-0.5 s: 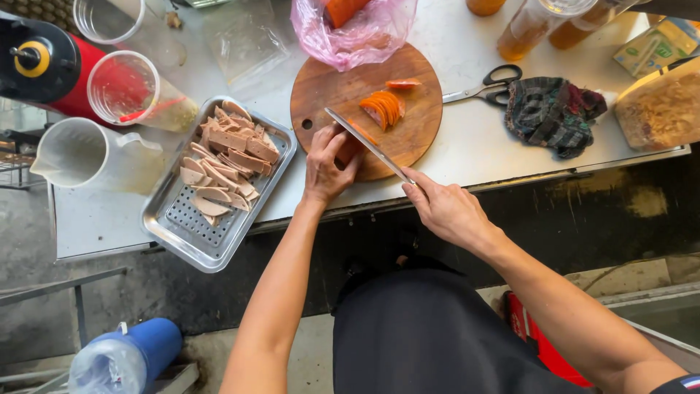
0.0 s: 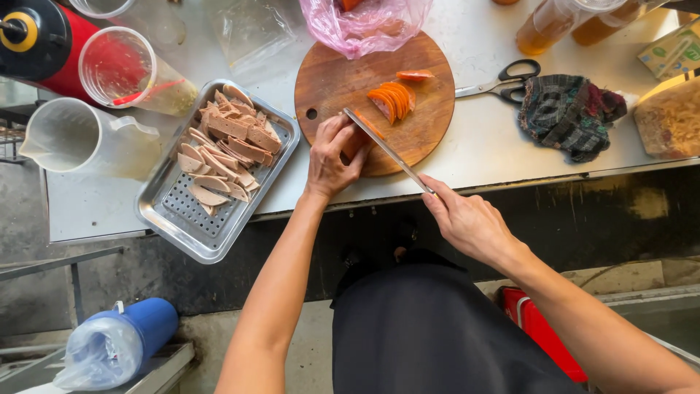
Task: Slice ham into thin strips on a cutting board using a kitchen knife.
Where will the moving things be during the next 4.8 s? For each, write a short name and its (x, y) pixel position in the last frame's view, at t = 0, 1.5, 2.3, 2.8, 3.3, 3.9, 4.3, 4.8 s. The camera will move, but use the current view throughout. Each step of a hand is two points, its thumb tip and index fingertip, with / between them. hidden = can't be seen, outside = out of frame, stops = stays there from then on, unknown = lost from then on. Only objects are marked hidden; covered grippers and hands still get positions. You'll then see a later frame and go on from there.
kitchen knife: (389, 151) (383, 143) (383, 146) (373, 136) (389, 150) (399, 147) (381, 141) (381, 138)
left hand: (367, 145)/(357, 124) (363, 147)/(353, 124) (362, 149)/(352, 126) (358, 147)/(351, 125) (359, 161)/(353, 136) (367, 150)/(362, 128) (367, 139)/(358, 117) (365, 141)/(358, 119)
right hand: (425, 193)/(421, 170) (421, 184)/(417, 165) (422, 188)/(416, 169) (409, 175)/(404, 158) (423, 182)/(415, 171) (427, 179)/(421, 164) (414, 184)/(412, 164) (415, 181)/(413, 162)

